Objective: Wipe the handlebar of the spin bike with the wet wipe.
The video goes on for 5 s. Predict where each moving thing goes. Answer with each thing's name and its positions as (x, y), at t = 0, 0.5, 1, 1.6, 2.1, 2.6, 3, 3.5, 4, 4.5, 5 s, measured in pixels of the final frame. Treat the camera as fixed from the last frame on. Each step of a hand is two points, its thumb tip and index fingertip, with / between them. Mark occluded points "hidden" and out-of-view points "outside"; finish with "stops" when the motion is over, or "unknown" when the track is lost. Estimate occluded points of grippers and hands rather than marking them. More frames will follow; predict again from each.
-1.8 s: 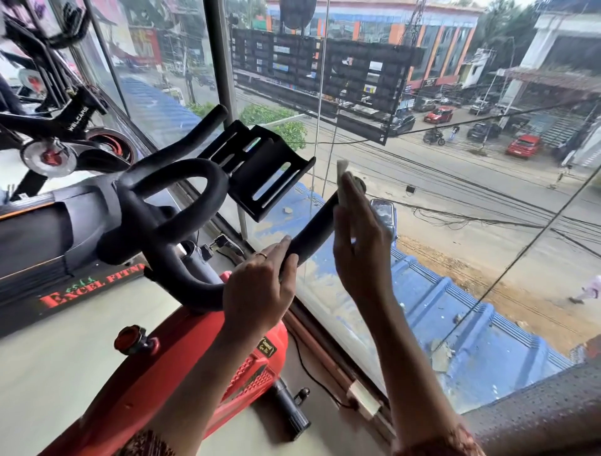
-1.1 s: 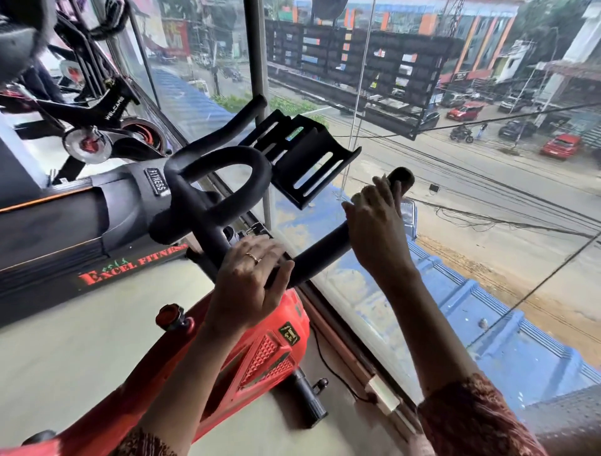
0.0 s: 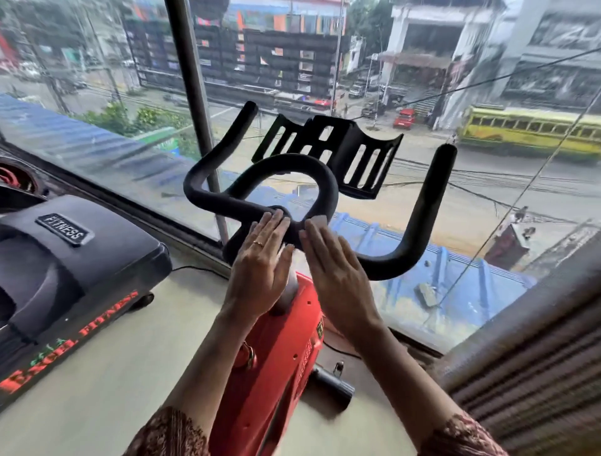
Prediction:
white wet wipe: (317, 223) (321, 225) (321, 231) (376, 252) (418, 268) (414, 267) (423, 244) (426, 224) (440, 170) (429, 174) (404, 245)
left hand: (290, 242)/(284, 217) (304, 242)/(306, 217) (305, 243)/(306, 218) (315, 249)/(315, 224) (374, 254)/(361, 239) (397, 251)/(369, 242) (406, 252)/(373, 245) (418, 245)/(398, 235) (437, 225)/(416, 211) (431, 231)/(411, 218) (386, 271)/(369, 247)
right hand: (323, 263)/(313, 232) (331, 263)/(318, 234) (327, 258)/(319, 235) (337, 265)/(341, 236) (414, 258)/(410, 231) (420, 248)/(403, 222) (427, 221)/(419, 204) (427, 213)/(414, 201) (453, 164)/(453, 144) (441, 165)/(430, 165) (414, 242)/(394, 246)

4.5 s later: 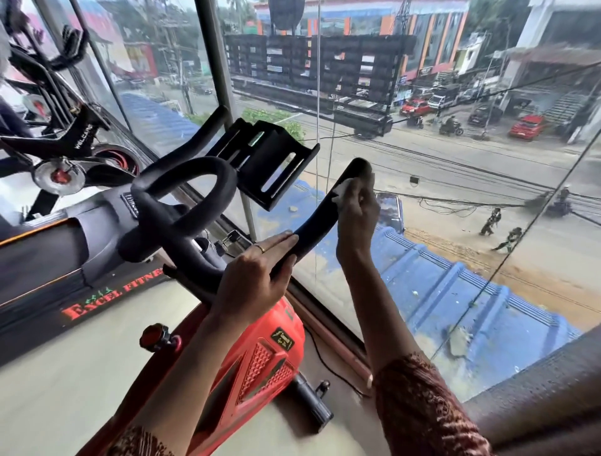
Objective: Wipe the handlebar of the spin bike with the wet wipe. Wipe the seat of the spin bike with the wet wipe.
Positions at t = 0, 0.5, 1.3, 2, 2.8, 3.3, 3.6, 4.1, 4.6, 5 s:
white wet wipe: (342, 191) (276, 265) (135, 289) outside outside outside outside outside outside outside
left hand: (290, 254)/(290, 237) (207, 286)/(217, 259) (26, 279)/(94, 266) outside outside outside outside outside outside outside
right hand: (351, 182)/(349, 181) (285, 264)/(269, 264) (133, 288)/(142, 267) outside outside outside outside outside outside outside

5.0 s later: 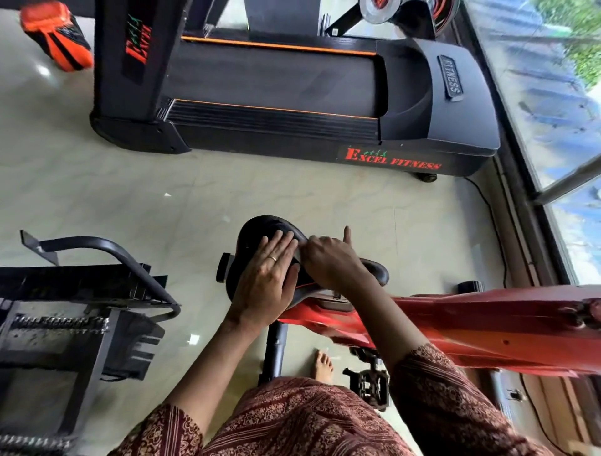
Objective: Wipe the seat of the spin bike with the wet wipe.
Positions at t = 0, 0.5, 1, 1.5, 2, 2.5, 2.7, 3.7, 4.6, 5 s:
white wet wipe: (313, 261) (342, 278) (366, 274) (345, 250) (305, 248) (335, 265) (347, 271) (296, 270) (372, 263) (347, 277)
left hand: (298, 259)/(292, 238) (327, 267)/(322, 247) (321, 268)/(322, 248) (287, 268)/(282, 249) (285, 274)/(281, 252) (291, 272)/(292, 250) (297, 266)/(293, 249) (261, 259)/(273, 234) (297, 269)/(324, 256) (314, 265)/(343, 259)
right hand: (308, 252)/(314, 255) (351, 271)/(363, 257) (362, 275)/(370, 247) (348, 277)/(350, 248) (329, 284)/(319, 256) (322, 257)/(332, 253) (352, 261)/(360, 261) (299, 261)/(324, 246) (345, 260)/(384, 266) (344, 265)/(381, 281)

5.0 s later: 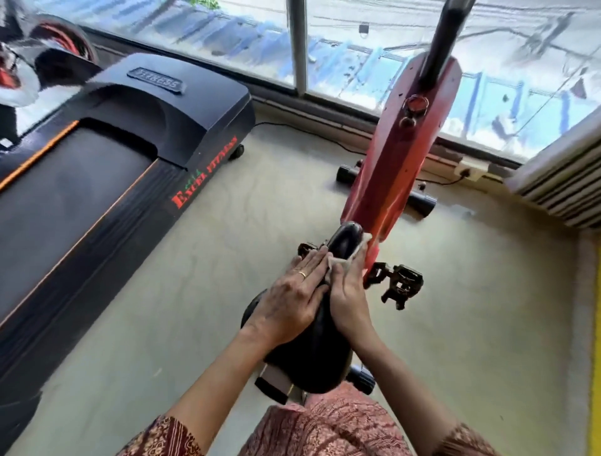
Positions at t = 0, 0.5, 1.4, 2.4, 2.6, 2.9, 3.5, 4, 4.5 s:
white wet wipe: (346, 258) (342, 270) (336, 357) (315, 296) (303, 338) (319, 314) (323, 295) (326, 266) (331, 237)
left hand: (324, 283)/(324, 253) (325, 287)/(329, 249) (296, 329)/(314, 294) (282, 317)/(299, 286) (282, 316)/(299, 286) (282, 316)/(299, 286) (283, 315)/(298, 284) (293, 311)/(289, 278) (296, 296)/(293, 286)
right hand: (334, 254)/(360, 230) (336, 265)/(355, 252) (321, 354)/(359, 350) (317, 297)/(348, 274) (281, 370)/(308, 337) (324, 311)/(355, 293) (327, 291)/(359, 276) (314, 279)/(322, 244) (328, 242)/(335, 244)

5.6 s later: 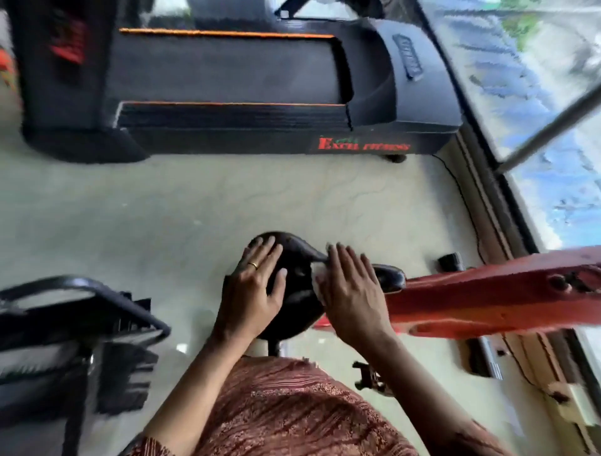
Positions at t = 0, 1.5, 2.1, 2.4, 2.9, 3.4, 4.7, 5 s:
white wet wipe: (319, 276) (247, 267) (286, 253) (240, 250) (266, 249) (295, 249) (334, 268) (336, 284)
left hand: (281, 271)/(277, 251) (248, 280)/(243, 275) (274, 265)/(251, 254) (272, 267)/(247, 259) (268, 270)/(243, 259) (296, 272)/(283, 249) (317, 286)/(304, 263) (316, 286)/(304, 263)
right hand: (321, 276)/(332, 253) (241, 267)/(245, 255) (285, 260)/(265, 228) (249, 245)/(242, 239) (264, 241)/(250, 228) (308, 258)/(305, 252) (351, 298)/(342, 266) (337, 273)/(336, 255)

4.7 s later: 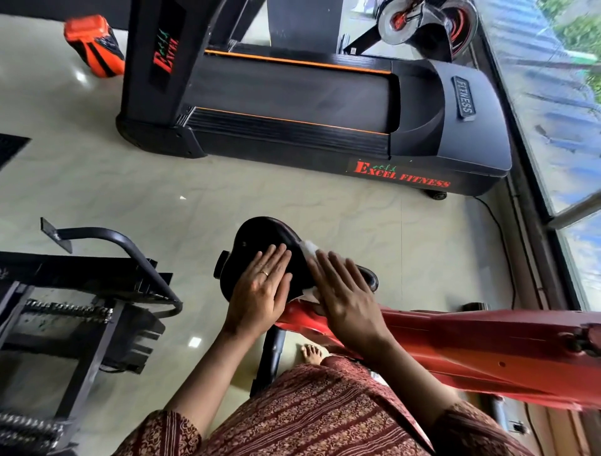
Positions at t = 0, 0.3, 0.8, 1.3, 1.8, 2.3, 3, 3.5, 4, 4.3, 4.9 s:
white wet wipe: (310, 258) (310, 273) (361, 287) (327, 278) (302, 246) (281, 257) (295, 273) (265, 266) (260, 259) (238, 252) (286, 271)
left hand: (288, 267)/(285, 248) (288, 268)/(285, 248) (287, 269)/(285, 248) (286, 271)/(285, 249) (276, 272)/(271, 250) (262, 280)/(255, 256) (251, 285)/(241, 265) (234, 274)/(223, 258) (232, 272)/(227, 257) (219, 276)/(227, 266) (256, 254)/(272, 240)
right hand: (319, 288)/(318, 258) (311, 261)/(318, 249) (366, 281)/(370, 276) (322, 289)/(333, 255) (302, 281)/(301, 251) (281, 293)/(281, 254) (299, 279)/(287, 255) (269, 268)/(250, 249) (259, 267)/(247, 245) (229, 268)/(234, 244) (293, 282)/(308, 255)

